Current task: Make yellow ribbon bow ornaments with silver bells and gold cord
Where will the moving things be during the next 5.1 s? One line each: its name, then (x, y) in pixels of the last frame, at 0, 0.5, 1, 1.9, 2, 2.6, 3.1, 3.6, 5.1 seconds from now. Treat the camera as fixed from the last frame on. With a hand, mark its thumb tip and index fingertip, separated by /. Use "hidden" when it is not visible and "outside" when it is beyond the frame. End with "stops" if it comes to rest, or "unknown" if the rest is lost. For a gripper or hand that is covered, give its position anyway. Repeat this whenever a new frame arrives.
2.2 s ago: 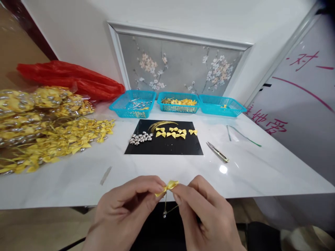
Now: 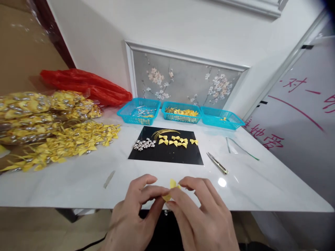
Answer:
yellow ribbon bow: (171, 190) (170, 196) (164, 194) (170, 196) (171, 200) (170, 193) (164, 195) (168, 187) (170, 190)
small silver bell: (166, 213) (164, 219) (168, 222) (168, 211) (169, 216) (164, 208) (166, 201) (168, 196) (171, 200)
sewing needle with thread: hidden (186, 134) (210, 104) (241, 73) (238, 69) hidden hidden hidden hidden
left hand: (157, 193)/(154, 181) (166, 193)/(158, 180) (164, 189)/(155, 180) (172, 192)/(163, 197) (172, 193)/(164, 198) (168, 197)/(173, 200) (170, 202)/(165, 196) (161, 192)/(168, 190) (162, 196)/(166, 193)
right hand: (179, 195)/(170, 195) (176, 135)/(178, 144) (212, 89)/(216, 96) (260, 39)/(260, 50) (238, 62)/(246, 56) (168, 188)/(169, 196) (175, 174)/(172, 183) (191, 184)/(185, 186) (171, 207)/(172, 197)

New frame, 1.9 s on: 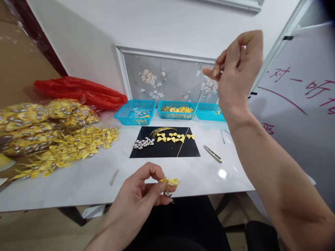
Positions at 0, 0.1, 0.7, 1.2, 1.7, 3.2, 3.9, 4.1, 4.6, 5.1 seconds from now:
small silver bell: (168, 194) (169, 198) (164, 191) (166, 187) (167, 183) (170, 186) (170, 185) (172, 185) stops
left hand: (170, 178)/(163, 183) (170, 179)/(164, 184) (167, 183)/(171, 185) (169, 188)/(165, 184) (161, 181)/(167, 178) (162, 184)/(165, 181) (165, 182)/(168, 179) (164, 184)/(168, 182) stops
right hand: (231, 42)/(231, 52) (216, 62)/(221, 57) (167, 177)/(168, 183) (172, 165)/(170, 172) (186, 171)/(181, 173) (171, 191)/(171, 183) (175, 186)/(173, 182) (176, 186)/(171, 183) (174, 183)/(173, 193) (173, 182)/(172, 194)

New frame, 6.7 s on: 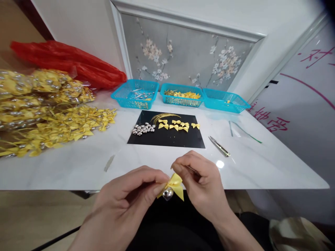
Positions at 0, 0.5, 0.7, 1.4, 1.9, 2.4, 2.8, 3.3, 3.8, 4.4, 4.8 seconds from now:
yellow ribbon bow: (172, 185) (169, 178) (172, 177) (170, 179) (169, 175) (164, 175) (162, 176) (162, 176) (161, 177) (158, 177) (157, 180)
small silver bell: (167, 194) (168, 189) (166, 186) (162, 187) (160, 182) (157, 182) (156, 183) (153, 179) (154, 184) (157, 189) (157, 191)
sewing needle with thread: (192, 169) (194, 183) (195, 185) (195, 184) (191, 184) (185, 183) (183, 187) (183, 186) (182, 188) stops
left hand: (161, 182)/(168, 188) (151, 193)/(168, 185) (156, 190)/(168, 182) (158, 184)/(159, 183) (158, 186)/(164, 178) (163, 185)/(161, 180) (157, 179)/(159, 182) (157, 181)/(159, 183) (158, 183)/(158, 184) (158, 180)/(161, 190) (159, 182)/(157, 171)
right hand: (177, 166)/(174, 175) (173, 179)/(175, 194) (173, 181)/(175, 196) (174, 179)/(174, 195) (173, 179)/(171, 194) (169, 178)/(165, 190) (168, 181)/(164, 191) (167, 181)/(163, 192) (167, 182)/(163, 192) (166, 182)/(159, 191) (165, 184)/(158, 193)

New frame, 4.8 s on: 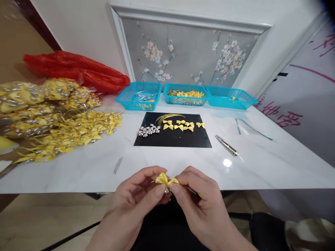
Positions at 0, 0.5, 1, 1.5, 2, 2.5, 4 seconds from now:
yellow ribbon bow: (166, 181) (171, 190) (168, 187) (168, 190) (170, 190) (169, 189) (175, 163)
small silver bell: (167, 192) (166, 198) (167, 194) (170, 197) (171, 197) (169, 198) (174, 167)
sewing needle with thread: (191, 190) (194, 180) (196, 172) (194, 186) (194, 184) (192, 185) hidden
left hand: (168, 183)/(165, 172) (172, 184)/(169, 191) (166, 183)/(167, 187) (176, 192)/(165, 179) (175, 198)/(175, 192) (170, 186)/(169, 189) (144, 131)/(145, 128)
right hand: (174, 185)/(168, 195) (182, 171)/(182, 185) (182, 167)/(180, 180) (172, 183)/(177, 201) (172, 179)/(180, 199) (172, 180)/(176, 198) (185, 160)/(180, 167)

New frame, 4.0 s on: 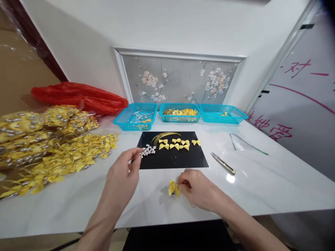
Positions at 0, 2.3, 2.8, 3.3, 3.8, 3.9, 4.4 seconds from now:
gold cord piece: hidden (182, 185) (177, 203) (175, 209) (175, 210) (175, 211) (176, 213)
left hand: (141, 156)/(143, 151) (183, 209)/(180, 215) (176, 203)/(170, 196) (179, 215)/(177, 212) (177, 217)/(177, 220) (178, 217)/(178, 218) (178, 219)/(177, 224)
right hand: (184, 184)/(179, 192) (186, 162)/(179, 158) (186, 193)/(170, 184) (183, 200)/(172, 191) (181, 204)/(172, 192) (181, 204)/(171, 192) (181, 205)/(168, 197)

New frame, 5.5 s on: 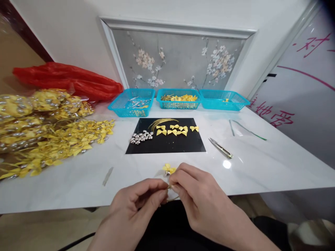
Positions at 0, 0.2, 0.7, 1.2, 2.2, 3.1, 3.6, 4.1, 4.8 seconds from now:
yellow ribbon bow: (169, 169) (169, 169) (169, 169) (169, 169) (173, 170) (174, 179) (176, 180) (175, 178) (176, 175)
small silver bell: (167, 174) (167, 174) (167, 174) (167, 174) (169, 174) (173, 174) (176, 174) (176, 173) (172, 172)
gold cord piece: (172, 195) (172, 197) (172, 197) (171, 196) (182, 189) (178, 191) (178, 193) (178, 192) (174, 190)
left hand: (168, 189)/(171, 191) (169, 188)/(171, 201) (170, 188)/(169, 207) (167, 189)/(171, 196) (170, 160)/(167, 167) (166, 174)/(175, 180) (168, 181)/(176, 182) (169, 180)/(173, 182) (168, 177)/(170, 178)
right hand: (177, 184)/(171, 194) (178, 185)/(172, 195) (176, 181)/(171, 193) (177, 184)/(170, 195) (189, 180)/(184, 189) (188, 179)/(178, 185) (189, 181)/(179, 187) (188, 182)/(179, 189) (183, 178)/(178, 188)

